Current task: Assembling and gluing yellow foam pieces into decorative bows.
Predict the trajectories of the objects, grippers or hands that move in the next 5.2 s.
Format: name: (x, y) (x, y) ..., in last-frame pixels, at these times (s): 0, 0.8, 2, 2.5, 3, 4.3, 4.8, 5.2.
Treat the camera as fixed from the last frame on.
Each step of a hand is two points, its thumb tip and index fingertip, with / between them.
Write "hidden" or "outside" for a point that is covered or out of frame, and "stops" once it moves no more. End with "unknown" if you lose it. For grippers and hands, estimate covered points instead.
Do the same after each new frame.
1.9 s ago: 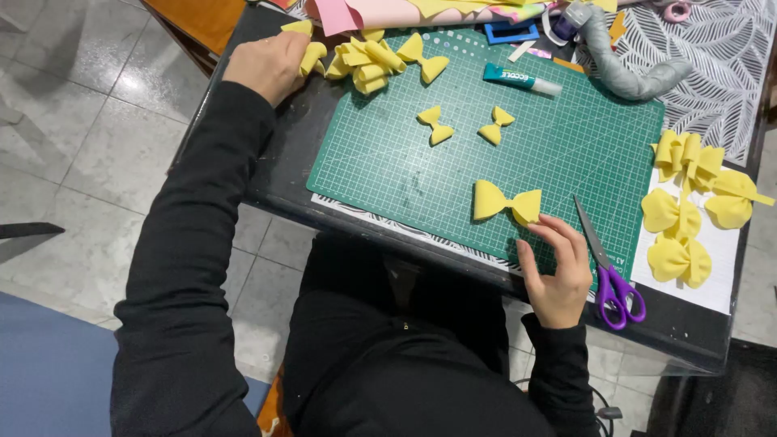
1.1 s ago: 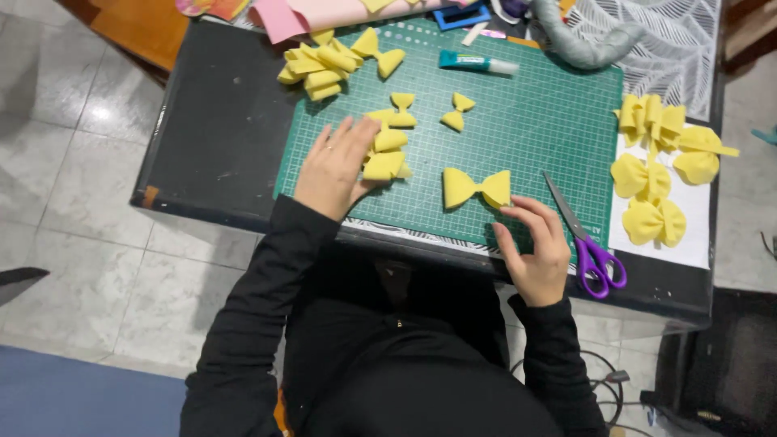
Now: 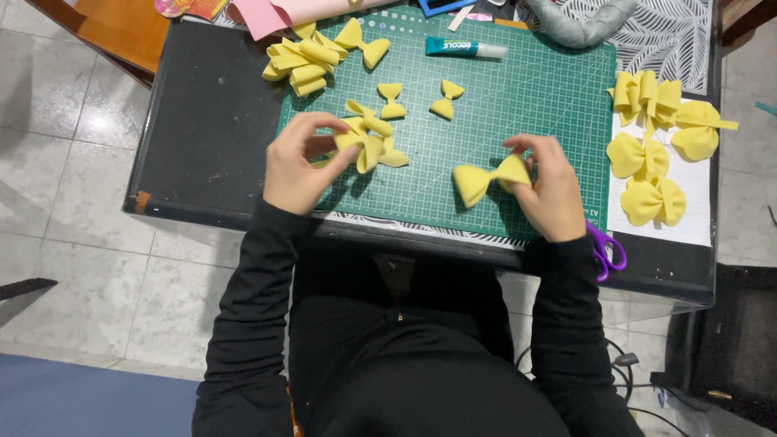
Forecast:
large yellow foam bow: (492, 177) (510, 148) (523, 148) stops
yellow foam bow tail piece: (388, 155) (384, 154) (463, 215) stops
thin yellow foam strip: hidden (300, 169) (353, 168) stops
medium yellow foam bow: (359, 143) (340, 129) stops
smaller yellow foam bow: (369, 118) (346, 102) stops
teal glue tube: (459, 49) (459, 49) (459, 49) (459, 49) (500, 8) (573, 177) (587, 185) (561, 189)
clear glue cap: (493, 52) (493, 52) (493, 52) (493, 52) hidden (452, 153) stops
left hand: (358, 149)/(344, 130) (370, 171)/(380, 158) (447, 202)/(443, 187) (514, 397)/(565, 401) (520, 326)/(537, 323) (461, 165)/(451, 151) (459, 157)/(441, 119) (505, 268)/(481, 208)
right hand: (508, 172)/(505, 144) (520, 160)/(512, 137) (496, 208)/(503, 203) (497, 68)/(498, 50) (503, 34)/(511, 7) (557, 190)/(582, 154) (612, 186)/(605, 165) (598, 186)/(592, 176)

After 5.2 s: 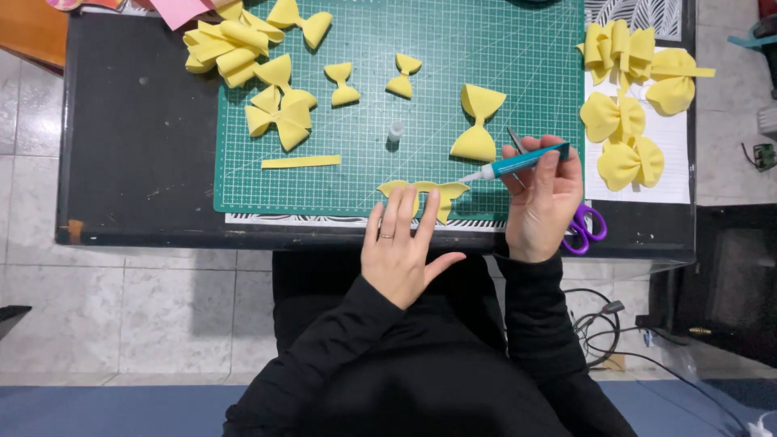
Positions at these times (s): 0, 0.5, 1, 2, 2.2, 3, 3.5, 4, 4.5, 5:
teal glue tube: (520, 163) (470, 171) (461, 173) (459, 173) (459, 174) (468, 174) (467, 185) (498, 154) (442, 202) (530, 149)
left hand: (469, 253)/(437, 192) (469, 246)/(438, 189) (469, 246)/(439, 190) (468, 244)/(439, 190) (468, 244)/(439, 190) (468, 245)/(439, 191) (467, 246)/(440, 194) (467, 248)/(445, 203) (456, 215)/(445, 183) (472, 185)/(467, 139)
right hand: (557, 156)/(552, 144) (497, 159)/(495, 157) (480, 159)/(480, 160) (478, 161)/(480, 161) (478, 162)/(480, 162) (490, 164)/(489, 164) (469, 182)/(478, 179) (539, 144)/(546, 138) (462, 188)/(459, 179) (518, 170)/(529, 151)

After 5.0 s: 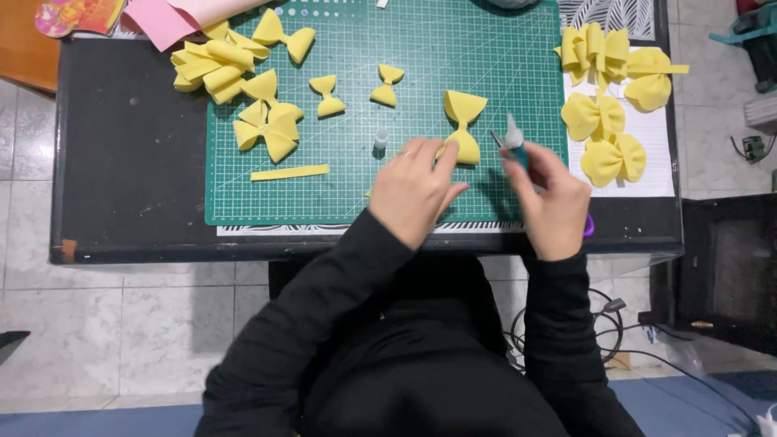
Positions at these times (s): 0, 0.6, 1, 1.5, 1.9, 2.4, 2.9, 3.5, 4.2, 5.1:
large yellow foam bow: (463, 126) (464, 103) (446, 170) (436, 259) (424, 247) (406, 249) (383, 245) (413, 193) (417, 186) (416, 185)
teal glue tube: (516, 146) (497, 147) (495, 157) (495, 157) (495, 157) (498, 139) (731, 147) (488, 144) stops
left hand: (462, 184)/(454, 139) (444, 112)/(437, 104) (402, 159)/(416, 153) (419, 271)/(418, 260) (409, 254)/(405, 249) (393, 256)/(389, 252) (373, 258)/(369, 249) (404, 205)/(395, 198) (406, 184)/(383, 199) (400, 183)/(381, 195)
right hand: (505, 167)/(515, 148) (494, 156)/(505, 139) (476, 178)/(482, 116) (450, 268)/(455, 254) (443, 255)/(444, 228) (495, 150)/(511, 129) (710, 151)/(749, 135) (451, 184)/(453, 146) (431, 189)/(439, 166) (430, 190)/(437, 168)

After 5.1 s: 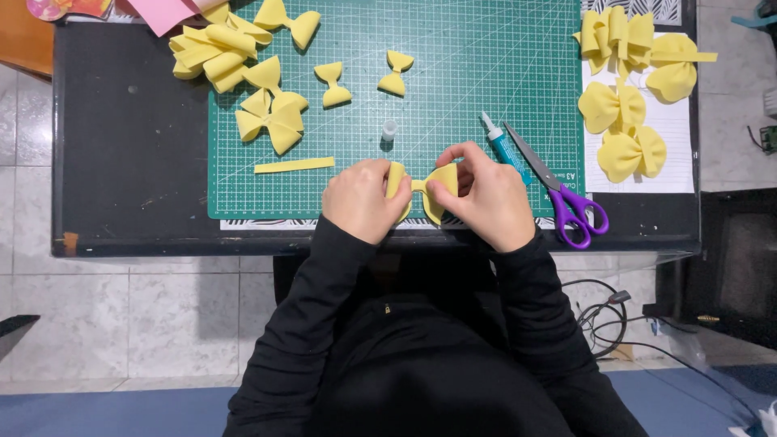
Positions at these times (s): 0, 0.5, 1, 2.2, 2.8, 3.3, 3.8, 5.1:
left hand: (404, 182)/(384, 193) (404, 183)/(386, 191) (403, 182)/(392, 157) (407, 225)/(410, 185) (409, 227)/(408, 185) stops
right hand: (435, 189)/(442, 167) (435, 189)/(444, 170) (427, 182)/(430, 174) (419, 218)/(416, 187) (410, 225)/(414, 186) (414, 223)/(415, 189) (415, 225)/(417, 189) (426, 226)/(420, 187)

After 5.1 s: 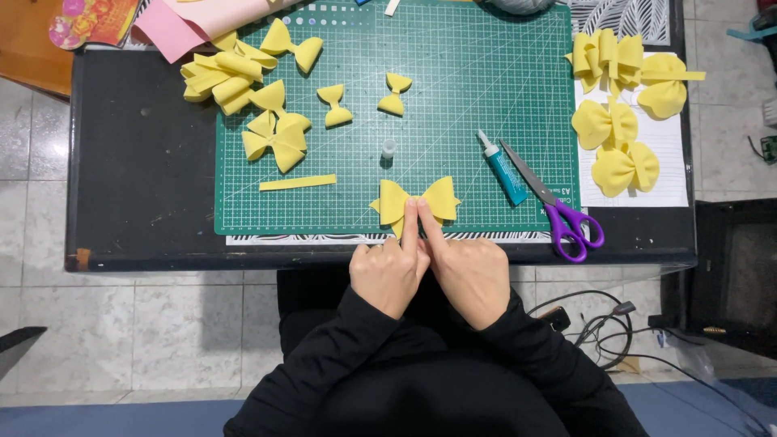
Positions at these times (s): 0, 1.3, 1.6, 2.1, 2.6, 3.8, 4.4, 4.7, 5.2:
teal glue tube: (503, 171) (503, 171) (503, 171) (503, 171) (494, 165) (464, 186) (454, 186) stops
left hand: (414, 242)/(413, 202) (418, 239)/(411, 200) (421, 245)/(412, 199) (430, 249)/(418, 200) (438, 249)/(430, 201) stops
right hand: (428, 238)/(422, 200) (429, 241)/(420, 204) (435, 228)/(427, 204) (437, 228)/(431, 207) (490, 178)/(505, 159) (498, 177)/(495, 173) (479, 176)/(478, 175) (476, 176)/(476, 176) (472, 177)/(473, 176)

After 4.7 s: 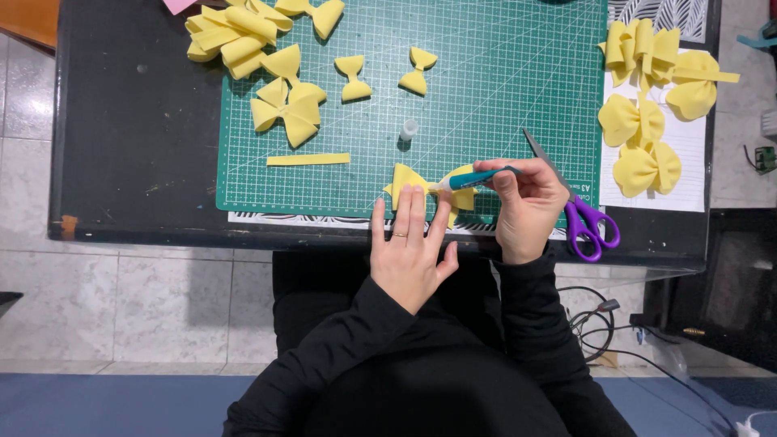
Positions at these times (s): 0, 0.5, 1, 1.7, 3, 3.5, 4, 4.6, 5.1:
large yellow foam bow: (433, 187) (433, 186) (433, 186) (433, 187) (431, 189) (432, 187) (405, 197) (434, 193) (447, 200)
yellow foam bow tail piece: (435, 204) (434, 203) (434, 203) (435, 204) hidden hidden hidden (434, 212) (450, 217)
medium yellow foam bow: (285, 115) (285, 115) (285, 115) (285, 115) (285, 115) (285, 115) (267, 110) (460, 131) (451, 180)
teal glue tube: (474, 178) (473, 179) (472, 180) (477, 182) (503, 156) (506, 121) (517, 131) stops
left hand: (452, 241)/(445, 197) (452, 240)/(447, 195) (451, 239)/(446, 195) (452, 239)/(446, 195) (453, 239)/(452, 195) (450, 242)/(450, 193) (449, 243)/(441, 212) (443, 249)/(442, 203) (445, 193)/(433, 190)
right hand: (503, 170)/(500, 170) (499, 171)/(497, 170) (496, 173)/(497, 171) (502, 176)/(502, 175) (501, 145)/(508, 142) (487, 114)/(498, 89) (292, 118)/(285, 110) (474, 138)/(481, 107) (469, 180)/(478, 160)

